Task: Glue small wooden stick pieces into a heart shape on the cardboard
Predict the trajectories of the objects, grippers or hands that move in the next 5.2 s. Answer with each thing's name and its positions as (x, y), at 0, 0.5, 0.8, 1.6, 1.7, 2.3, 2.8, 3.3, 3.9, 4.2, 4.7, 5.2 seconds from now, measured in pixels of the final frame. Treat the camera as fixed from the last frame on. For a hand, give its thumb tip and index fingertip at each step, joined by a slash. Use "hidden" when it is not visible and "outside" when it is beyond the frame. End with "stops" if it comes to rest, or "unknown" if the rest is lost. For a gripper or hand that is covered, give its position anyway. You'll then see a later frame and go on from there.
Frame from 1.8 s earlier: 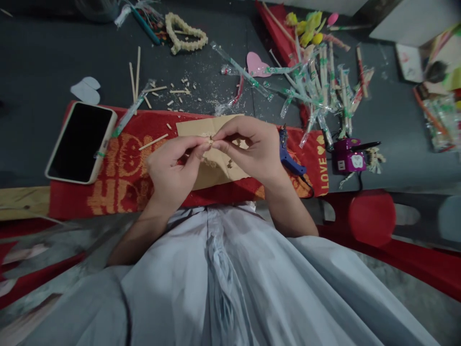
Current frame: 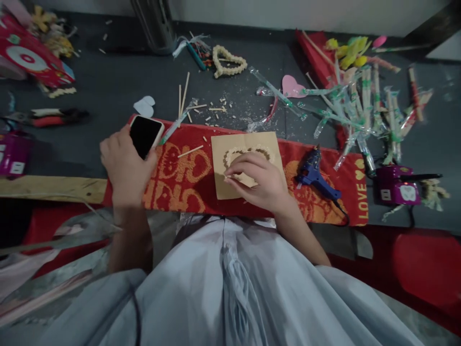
smartphone in a light case: (143, 138) (140, 138) (140, 138) (139, 144) (140, 143) (136, 152) (137, 152) (135, 155) (136, 155) (134, 155) (135, 149) (135, 149)
small cluster of glued wooden stick pieces: (225, 177) (215, 176) (212, 176) (209, 180) (209, 180) (205, 182) (206, 182) (205, 183) (205, 185) (205, 185) (199, 182) (202, 182)
left hand: (152, 150)/(129, 127) (158, 153)/(134, 128) (158, 150)/(119, 129) (150, 160)/(117, 134) (156, 161)/(125, 132) (150, 169)/(117, 140) (150, 170)/(120, 142) (146, 175)/(113, 151) (151, 174)/(128, 151) (143, 174)/(133, 155) (193, 188)/(198, 183) (204, 187)/(202, 185)
right hand: (226, 178)/(225, 178) (217, 179)/(214, 179) (213, 179)/(212, 181) (210, 183)/(210, 183) (210, 184)/(209, 184) (207, 184)/(206, 184) (208, 185)/(206, 185) (207, 186)/(205, 185) (206, 187)/(205, 187) (206, 188)/(206, 188) (201, 185)/(200, 185) (204, 184)/(203, 185)

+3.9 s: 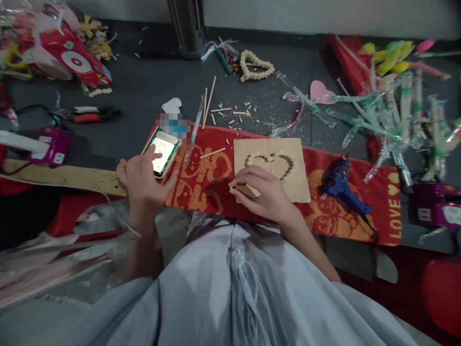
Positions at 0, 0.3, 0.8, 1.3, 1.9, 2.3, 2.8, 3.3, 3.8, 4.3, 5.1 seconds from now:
blue hot glue gun: (339, 183) (339, 183) (339, 183) (339, 183) (339, 183) (339, 183) (339, 183) (339, 183) (339, 183) (342, 181) (391, 165)
small cluster of glued wooden stick pieces: (230, 186) (229, 187) (225, 183) (226, 183) (231, 184) (229, 184) (228, 183) (243, 182) (257, 183) (281, 188) (290, 183)
left hand: (175, 171)/(156, 148) (170, 171)/(161, 152) (216, 189)/(220, 184) (229, 189)/(225, 186) (189, 176)/(189, 165) (180, 178)/(175, 165) (227, 184)/(226, 182) (253, 185)/(238, 186) (270, 187)/(251, 189) (287, 189)/(277, 187) (296, 184)/(282, 182)
right hand: (231, 189)/(230, 189) (230, 189)/(230, 190) (226, 187)/(225, 187) (229, 186)/(228, 187) (231, 186)/(231, 187) (230, 186)/(230, 187) (231, 186)/(229, 187) (242, 185)/(241, 184) (259, 181)/(253, 183) (330, 182)/(330, 173) (386, 184)/(373, 183)

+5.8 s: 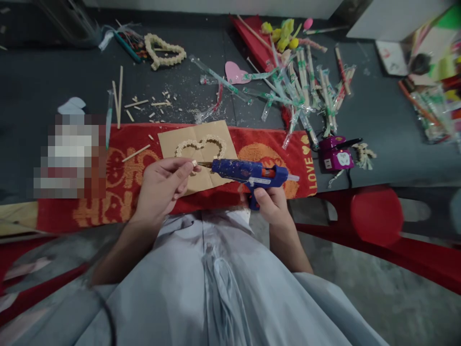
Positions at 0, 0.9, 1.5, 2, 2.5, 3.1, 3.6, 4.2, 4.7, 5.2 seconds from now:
blue hot glue gun: (252, 174) (247, 175) (246, 175) (248, 174) (262, 166) (257, 153) (242, 163) stops
small cluster of glued wooden stick pieces: (195, 164) (192, 169) (191, 169) (190, 169) (188, 165) (175, 166) (152, 175) (137, 173) stops
left hand: (202, 164)/(193, 165) (194, 168)/(191, 168) (192, 169)/(189, 168) (192, 167)/(190, 168) (193, 165)/(186, 167) (178, 168)/(175, 169) (153, 175)/(155, 176) (136, 173)/(140, 174) stops
right hand: (252, 187)/(240, 198) (247, 187)/(243, 202) (245, 186)/(243, 203) (248, 187)/(243, 201) (258, 183)/(254, 190) (264, 153)/(267, 147) (193, 107)/(192, 109) (168, 92)/(168, 95) (171, 96)/(172, 101) (179, 99)/(175, 101)

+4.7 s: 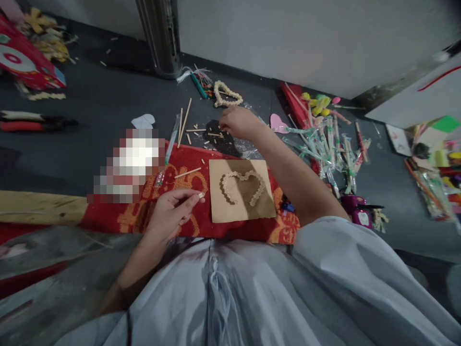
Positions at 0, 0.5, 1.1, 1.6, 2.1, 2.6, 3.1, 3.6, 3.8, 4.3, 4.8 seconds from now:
small cluster of glued wooden stick pieces: (202, 195) (204, 195) (221, 178) (225, 181) (225, 185) (226, 187) (224, 188) (225, 190) (225, 189) (226, 190) (222, 190)
short wooden stick piece: (221, 129) (228, 130) (232, 164) (232, 178) (233, 185) (227, 186) (226, 188) (226, 190) (226, 189) (227, 190) (222, 190)
left hand: (206, 197)/(199, 195) (209, 197)/(202, 195) (226, 180)/(219, 177) (227, 182)/(223, 179) (236, 185)/(222, 184) (238, 190)/(222, 187) (236, 190)/(221, 190) (236, 192)/(221, 190) (236, 192)/(220, 192) (237, 191)/(219, 191) (220, 190)/(216, 191)
right hand: (226, 128)/(222, 130) (234, 132)/(229, 132) (231, 168)/(230, 159) (237, 179)/(232, 173) (235, 185)/(238, 180) (234, 185)/(227, 184) (234, 184)/(227, 188) (234, 183)/(228, 191) (235, 183)/(227, 191) (228, 192)/(225, 190) (223, 202)/(220, 193)

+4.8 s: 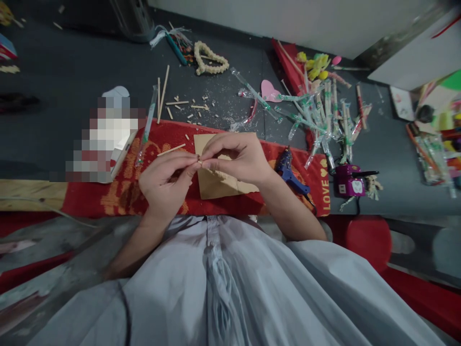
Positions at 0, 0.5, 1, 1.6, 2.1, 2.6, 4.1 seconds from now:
small cluster of glued wooden stick pieces: (200, 161) (192, 156) (178, 156) (174, 168) (177, 171) (170, 174) (162, 180)
left hand: (200, 162)/(195, 163) (190, 156)/(188, 156) (181, 155)/(177, 157) (176, 169)/(173, 170) (178, 170)/(176, 171) (170, 173)/(168, 175) (160, 182)/(162, 182)
right hand: (197, 169)/(199, 164) (192, 168)/(187, 157) (186, 156)/(180, 157) (199, 133)/(198, 139) (184, 139)/(187, 146) (162, 140)/(143, 141) (144, 135)/(137, 141)

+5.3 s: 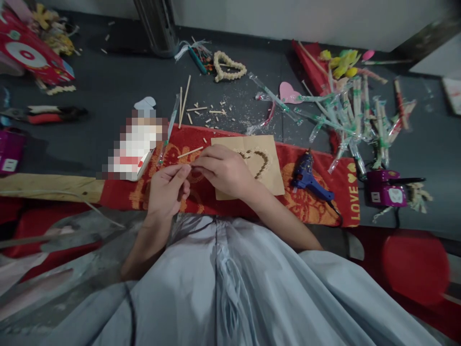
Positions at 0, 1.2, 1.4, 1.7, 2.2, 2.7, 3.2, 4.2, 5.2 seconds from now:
blue hot glue gun: (308, 176) (308, 176) (308, 176) (308, 176) (308, 176) (308, 176) (307, 173) (352, 164) (310, 183)
small cluster of glued wooden stick pieces: (190, 166) (152, 167) (154, 167) (174, 166) (197, 171) (220, 167) (247, 167) (258, 161) (255, 166)
left hand: (197, 165)/(189, 171) (154, 167)/(155, 168) (157, 167)/(157, 170) (178, 164)/(171, 169) (208, 172)/(193, 170) (226, 167)/(215, 169) (252, 171)/(240, 169) (261, 165)/(251, 165) (262, 169)/(250, 168)
right hand: (198, 164)/(187, 167) (184, 155)/(189, 159) (188, 165)/(182, 170) (189, 167)/(177, 166) (200, 168)/(190, 169) (220, 168)/(212, 165) (308, 180)/(312, 170) (339, 175)/(325, 191) (309, 197)/(291, 206)

